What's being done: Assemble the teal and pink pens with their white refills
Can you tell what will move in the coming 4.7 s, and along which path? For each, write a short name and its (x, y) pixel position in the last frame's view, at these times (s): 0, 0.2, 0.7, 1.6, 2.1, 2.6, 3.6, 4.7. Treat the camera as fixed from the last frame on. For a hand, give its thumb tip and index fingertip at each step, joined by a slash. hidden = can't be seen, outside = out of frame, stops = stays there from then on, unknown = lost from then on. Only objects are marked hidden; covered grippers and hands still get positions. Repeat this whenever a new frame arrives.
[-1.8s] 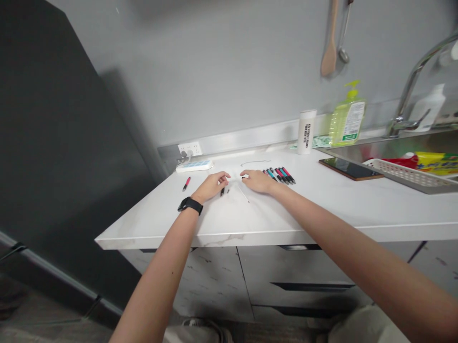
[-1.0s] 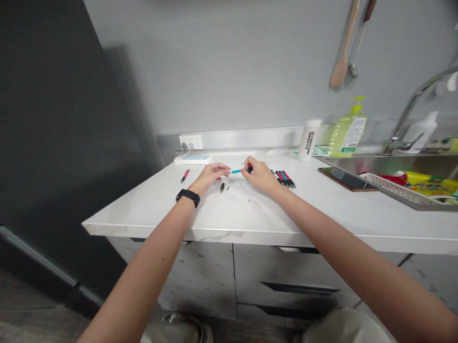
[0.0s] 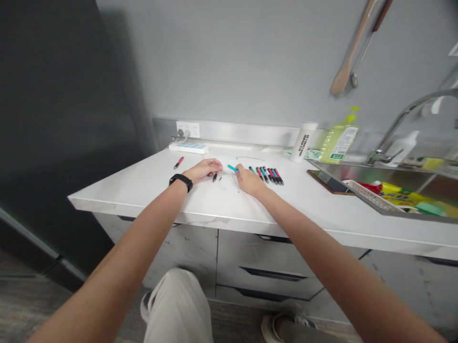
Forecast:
teal pen barrel: (234, 170) (233, 172) (234, 172) (231, 173) (236, 167) (244, 163) (242, 176) hidden
left hand: (223, 170)/(221, 169) (225, 172)/(223, 170) (225, 172)/(223, 171) (226, 172)/(223, 173) (226, 165)/(218, 172) (222, 167)/(215, 172) (220, 178)/(219, 180) (223, 175)/(220, 176)

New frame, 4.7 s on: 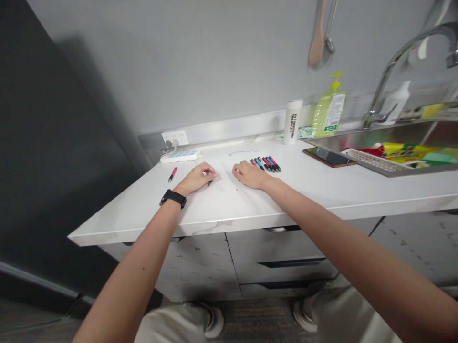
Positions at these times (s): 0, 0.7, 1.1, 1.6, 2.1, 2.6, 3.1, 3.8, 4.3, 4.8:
black pen grip with tip: (210, 182) (210, 182) (210, 183) (218, 176) (219, 178) (219, 178) (213, 177) (218, 179) (214, 176) (213, 179)
white pen refill: (233, 184) (233, 184) (233, 184) (233, 184) (233, 184) (233, 184) (233, 184) (232, 187) (226, 182) (225, 180)
small metal pen spring: (218, 178) (225, 177) (228, 175) (229, 171) (226, 175) hidden hidden hidden hidden hidden
right hand: (234, 172)/(233, 174) (229, 176)/(227, 178) (232, 174)/(230, 176) (235, 172)/(232, 174) (230, 176)/(228, 178) (226, 174)/(220, 177) (236, 172)/(229, 172) (227, 186)/(233, 185) (232, 180)/(233, 182) (234, 176)/(233, 178)

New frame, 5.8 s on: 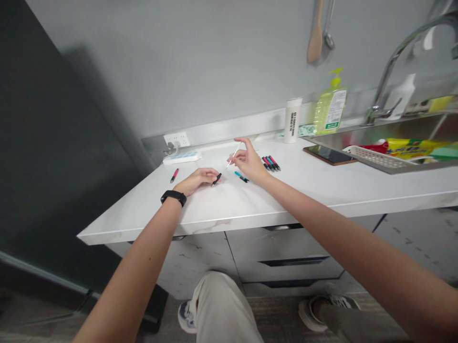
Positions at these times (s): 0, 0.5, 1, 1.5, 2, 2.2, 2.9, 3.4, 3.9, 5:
teal pen barrel: (241, 176) (241, 176) (241, 176) (241, 176) (241, 176) (240, 175) (237, 169) (235, 169) (233, 170) (238, 161)
black pen grip with tip: (218, 178) (218, 180) (218, 179) (217, 180) (215, 179) (215, 179) (209, 169) (212, 174) (214, 174) (221, 167)
white pen refill: (233, 155) (228, 166) (227, 164) (223, 173) (215, 166) (216, 165) (219, 162) (222, 172) (224, 172) hidden
left hand: (219, 180)/(219, 178) (219, 181)/(220, 180) (218, 182)/(220, 179) (217, 182)/(219, 179) (217, 181)/(217, 174) (218, 181)/(217, 177) (213, 170)/(213, 169) (215, 177)/(217, 176) (217, 177)/(219, 176) (218, 171)/(216, 170)
right hand: (231, 159)/(232, 144) (228, 166)/(232, 159) (226, 167)/(228, 152) (228, 170)/(224, 157) (236, 167)/(232, 162) (237, 171)/(234, 169) (239, 171)/(234, 169) (241, 170)/(235, 168) (241, 170)/(235, 169) (236, 159)/(239, 158)

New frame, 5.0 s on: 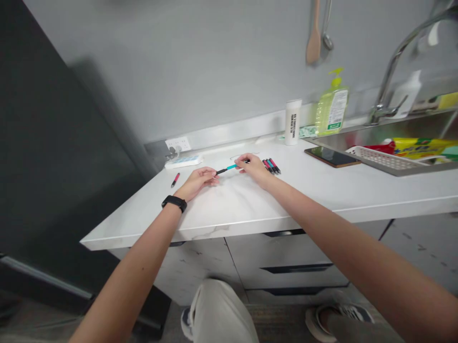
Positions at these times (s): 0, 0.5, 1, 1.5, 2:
teal pen barrel: (235, 166) (229, 167) (225, 169) (224, 172) (229, 170)
right hand: (235, 163)/(238, 162) (232, 168)/(235, 166) (232, 169)/(233, 171) (228, 170)/(233, 173) (228, 174)/(232, 171)

